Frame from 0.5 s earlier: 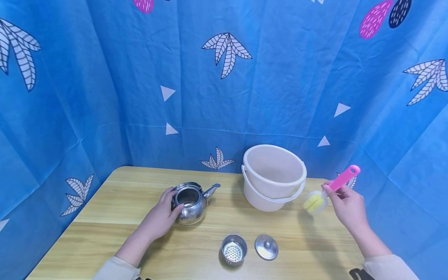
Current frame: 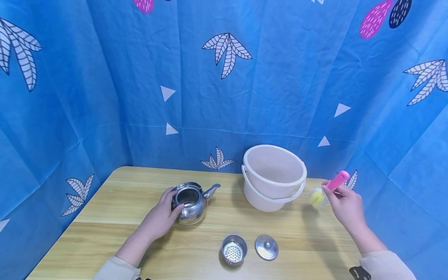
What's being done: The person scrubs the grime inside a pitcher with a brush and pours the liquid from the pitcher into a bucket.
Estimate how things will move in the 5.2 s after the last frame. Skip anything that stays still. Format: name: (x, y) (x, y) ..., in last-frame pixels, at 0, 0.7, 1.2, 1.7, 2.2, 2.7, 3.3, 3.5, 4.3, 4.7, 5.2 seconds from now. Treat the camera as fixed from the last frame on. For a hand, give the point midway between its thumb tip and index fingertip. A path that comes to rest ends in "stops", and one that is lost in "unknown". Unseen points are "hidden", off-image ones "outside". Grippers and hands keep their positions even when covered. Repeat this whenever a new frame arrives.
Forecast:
pink-handled sponge brush: (328, 189) (321, 191) (317, 195) (316, 197) (314, 197) (312, 200) (309, 207) (308, 208) (306, 210) stops
right hand: (322, 187) (313, 190) (312, 195) (308, 196) (307, 199) (305, 202) (300, 211) (299, 213) (296, 217) stops

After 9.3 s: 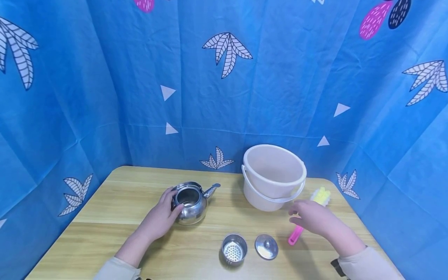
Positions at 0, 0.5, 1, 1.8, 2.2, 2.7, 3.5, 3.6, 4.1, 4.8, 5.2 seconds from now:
right hand: (288, 221) (277, 218) (259, 216) (239, 212) (233, 206) (223, 199) (215, 197) (215, 197) (213, 200) (209, 201) (206, 199)

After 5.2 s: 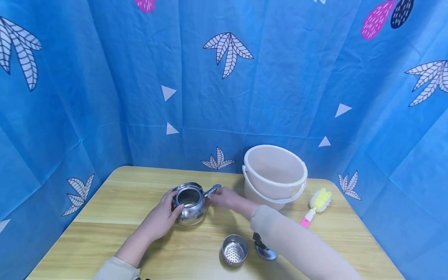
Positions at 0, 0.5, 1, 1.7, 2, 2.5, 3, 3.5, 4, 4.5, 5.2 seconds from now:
stainless steel teapot pitcher: (190, 204) (190, 203) (190, 204) (190, 204) (191, 204) (193, 203) (194, 198) (197, 193) (202, 180) (211, 172) (226, 161)
left hand: (177, 198) (176, 198) (176, 198) (177, 198) (177, 197) (180, 196) (180, 190) (182, 184) (188, 170) (197, 161) (213, 150)
right hand: (207, 199) (203, 199) (202, 197) (202, 197) (203, 197) (206, 196) (207, 191) (211, 185) (217, 172) (226, 166) (243, 156)

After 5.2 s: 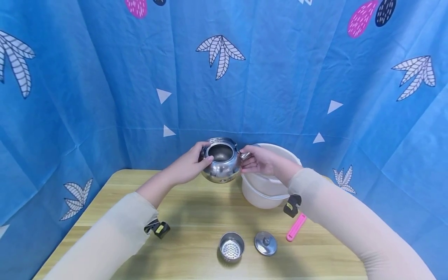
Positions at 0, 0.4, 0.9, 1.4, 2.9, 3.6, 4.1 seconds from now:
stainless steel teapot pitcher: (221, 160) (230, 155) (242, 148) (254, 146) (264, 150) stops
left hand: (208, 150) (217, 144) (230, 138) (243, 138) (254, 145) stops
right hand: (238, 155) (247, 151) (260, 144) (271, 141) (281, 146) stops

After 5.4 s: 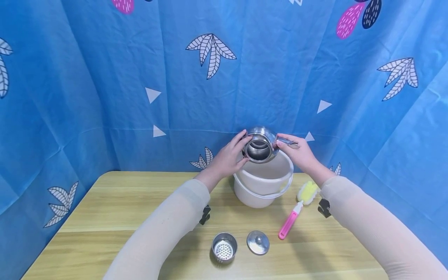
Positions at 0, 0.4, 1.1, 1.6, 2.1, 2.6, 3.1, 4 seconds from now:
stainless steel teapot pitcher: (259, 145) (260, 144) (262, 142) (262, 141) (262, 139) stops

